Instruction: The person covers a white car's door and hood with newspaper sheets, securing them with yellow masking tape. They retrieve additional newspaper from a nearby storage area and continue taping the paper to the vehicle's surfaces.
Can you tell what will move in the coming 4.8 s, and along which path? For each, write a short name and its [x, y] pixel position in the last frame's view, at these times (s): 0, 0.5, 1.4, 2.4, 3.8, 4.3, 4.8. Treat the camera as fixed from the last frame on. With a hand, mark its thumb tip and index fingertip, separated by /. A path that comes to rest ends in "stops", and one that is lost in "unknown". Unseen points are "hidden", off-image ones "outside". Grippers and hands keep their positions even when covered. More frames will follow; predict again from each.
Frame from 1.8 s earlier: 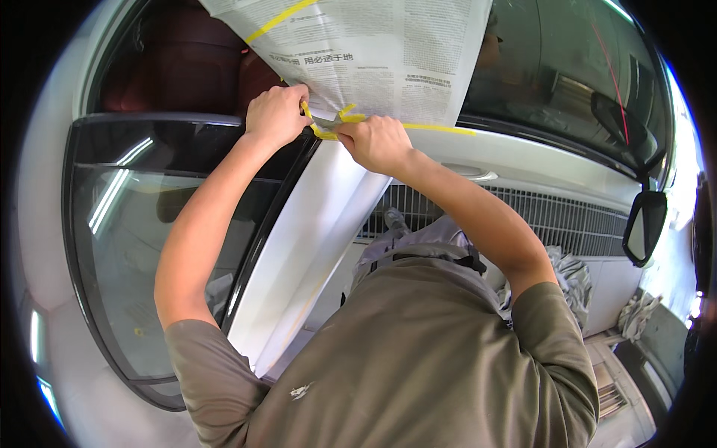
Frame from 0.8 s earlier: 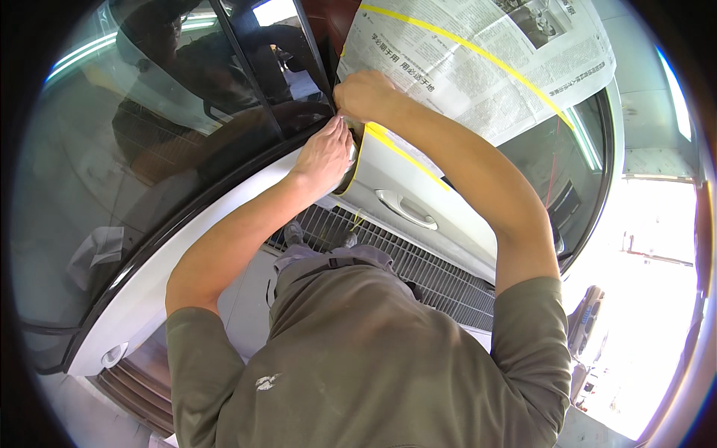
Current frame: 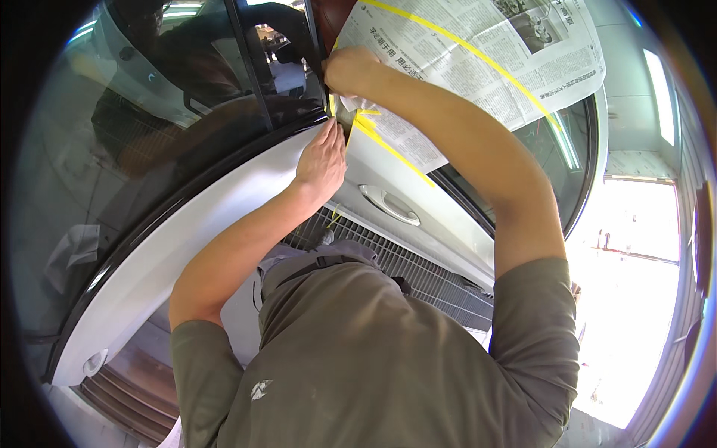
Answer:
yellow masking tape roll: hidden hidden [337, 69] [438, 99] [341, 141] hidden hidden
left hand: [341, 159]/[341, 131] [338, 167]/[335, 139] [375, 124]/[362, 115] [357, 90]/[333, 86] [325, 105]/[320, 100] [306, 94]/[304, 88] [309, 124]/[312, 116]
right hand: [343, 87]/[331, 77] [332, 86]/[324, 79] [328, 76]/[318, 66] [424, 86]/[419, 73] [341, 156]/[333, 135] [327, 141]/[325, 143] [328, 136]/[327, 137]

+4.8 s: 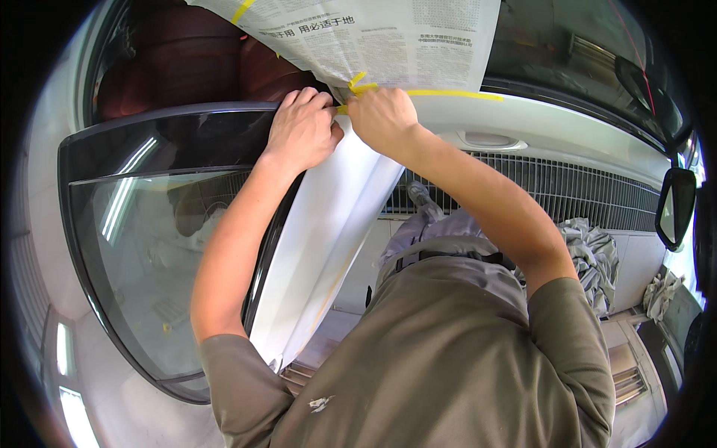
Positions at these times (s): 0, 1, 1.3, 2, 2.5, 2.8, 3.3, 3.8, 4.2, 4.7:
yellow masking tape roll: hidden [415, 162] [409, 189] [369, 150] [331, 174] [315, 168] [300, 160] [298, 159] [299, 162] [303, 167]
left hand: [332, 124]/[333, 113] [351, 127]/[350, 109] [344, 125]/[344, 106] [348, 143]/[342, 139] [316, 106]/[313, 104] [322, 105]/[321, 100] [327, 111]/[332, 107] [323, 110]/[335, 104] [296, 122]/[321, 112] [322, 122]/[321, 114]
right hand: [362, 117]/[365, 116] [405, 157]/[409, 157] [403, 196]/[406, 193] [359, 158]/[357, 117] [326, 154]/[321, 152] [317, 148]/[309, 149] [307, 141]/[300, 142] [305, 140]/[298, 139] [305, 141]/[298, 142] [308, 141]/[302, 148]

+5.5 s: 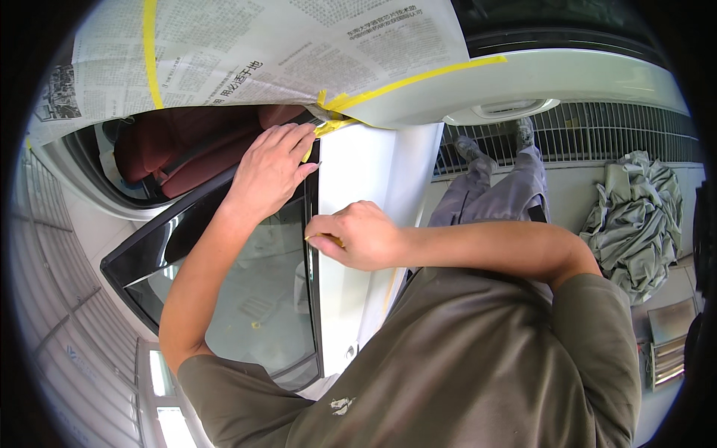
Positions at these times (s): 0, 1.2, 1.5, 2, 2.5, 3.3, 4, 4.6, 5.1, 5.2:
yellow masking tape roll: [332, 240] [299, 187] [301, 185] [298, 189] [307, 188] [390, 226] [452, 204] [485, 187] [493, 196] [494, 193]
left hand: [310, 167]/[311, 131] [307, 127]/[305, 121] [310, 128]/[307, 120] [308, 131]/[303, 132] [314, 147]/[311, 128] [307, 171]/[303, 136] [313, 140]/[301, 124] [310, 158]/[303, 135] [330, 153]/[307, 130] [337, 147]/[311, 124]
right hand: [321, 242]/[320, 238] [297, 166]/[300, 168] [299, 165]/[302, 165] [298, 169]/[300, 170] [304, 161]/[303, 174] [371, 226]/[366, 224] [436, 207]/[432, 202] [477, 193]/[468, 186] [486, 202]/[477, 196] [487, 198]/[478, 192]

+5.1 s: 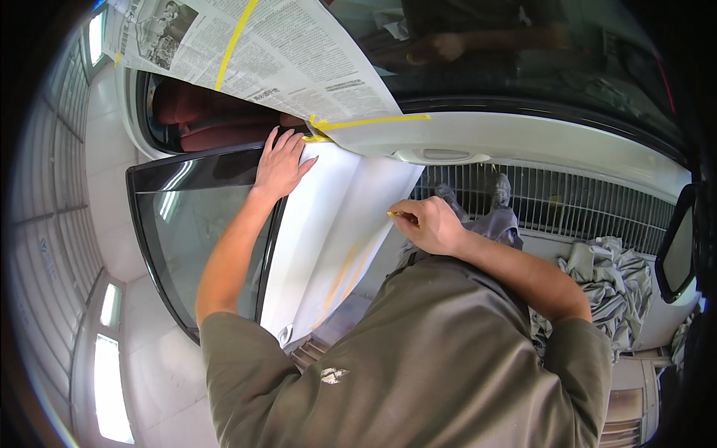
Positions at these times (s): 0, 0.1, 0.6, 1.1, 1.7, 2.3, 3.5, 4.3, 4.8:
yellow masking tape roll: [407, 217] [409, 216] [395, 223] [430, 237] [430, 268] [401, 298] [306, 336] [330, 336] [336, 348]
newspaper piece with bold headline and teal line: hidden hidden hidden hidden [275, 352] [275, 352] [283, 353] [356, 321] [345, 337]
left hand: [311, 159]/[303, 137] [317, 155]/[307, 134] [329, 152]/[318, 134] [388, 181]/[375, 159] [424, 307]/[415, 302] [320, 356]/[314, 355] [287, 379]/[288, 375] [344, 353]/[340, 341] [354, 350]/[336, 345]
right hand: [398, 219]/[395, 214] [401, 217]/[397, 212] [387, 226]/[385, 219] [427, 239]/[424, 228] [435, 278]/[425, 264] [403, 303]/[405, 300] [316, 358]/[310, 341] [348, 365]/[354, 351] [353, 364]/[355, 359]

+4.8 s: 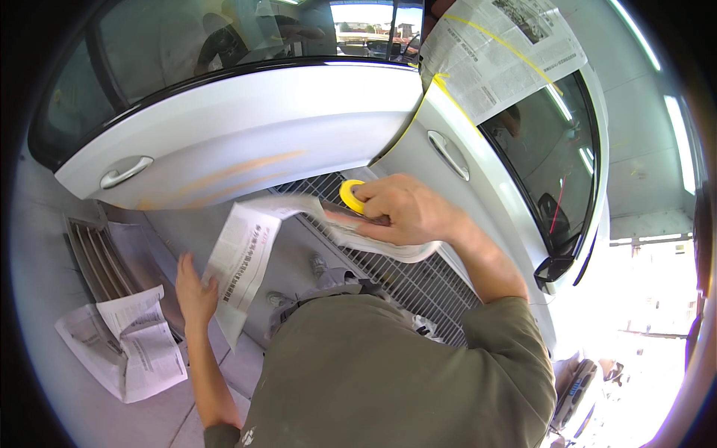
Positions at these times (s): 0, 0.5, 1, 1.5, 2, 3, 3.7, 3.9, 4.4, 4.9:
yellow masking tape roll: [355, 196] [432, 149] [317, 240] hidden hidden [179, 179] [157, 295] [157, 323] [162, 380] [135, 447]
newspaper piece with bold headline and teal line: [303, 213] [376, 252] [344, 283] [333, 255] [328, 187] [194, 209] [232, 328] [229, 349] [194, 404] [180, 444]
newspaper piece with teal patch: hidden hidden hidden [286, 288] [131, 350] [108, 301] stops
left hand: [219, 269]/[198, 246] [337, 268]/[330, 260] [325, 271]/[313, 270] [279, 273]/[273, 269] [81, 351]/[74, 345] [169, 265]/[167, 247] [200, 379]/[175, 349] [186, 367]/[172, 354] [162, 434]/[163, 427] outside
right hand: [363, 231]/[384, 220] [420, 208]/[429, 188] [332, 263]/[336, 255] [335, 238]/[341, 228] [317, 164]/[315, 169] [212, 216]/[196, 219] [205, 309]/[207, 301] [197, 345]/[200, 332] [180, 397]/[179, 384] outside/[141, 443]

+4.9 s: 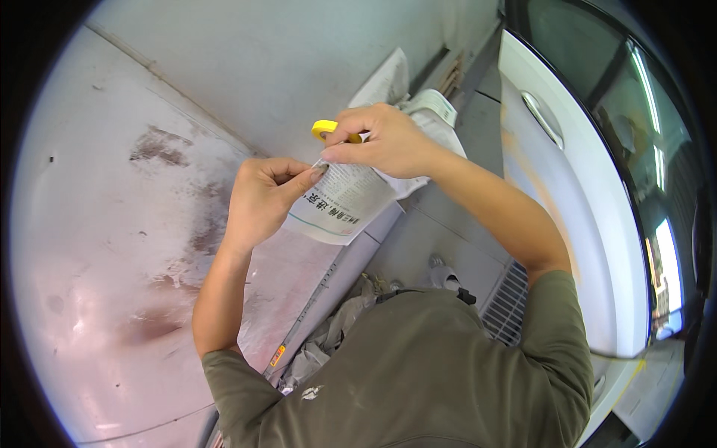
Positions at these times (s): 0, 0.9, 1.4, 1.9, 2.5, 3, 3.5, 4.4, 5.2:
yellow masking tape roll: [334, 132] [267, 4] [264, 4] [256, 15] [276, 11] [279, 8] [312, 52] [319, 46] [552, 214]
newspaper piece with bold headline and teal line: [342, 199] [205, 12] [217, 20] [212, 34] [217, 28] [216, 27] [235, 28] [239, 23] [511, 209]
left hand: [313, 173]/[310, 178] [225, 20]/outside [197, 45]/[186, 4] [254, 7]/outside outside outside [244, 11]/outside outside [502, 199]/[501, 194]
right hand: [334, 152]/[337, 143] [257, 35]/[242, 28] [258, 36]/[245, 31] [265, 46]/[257, 46] [260, 36]/outside [261, 29]/outside [307, 53]/[303, 44] [314, 42]/[311, 48] [548, 212]/[541, 210]

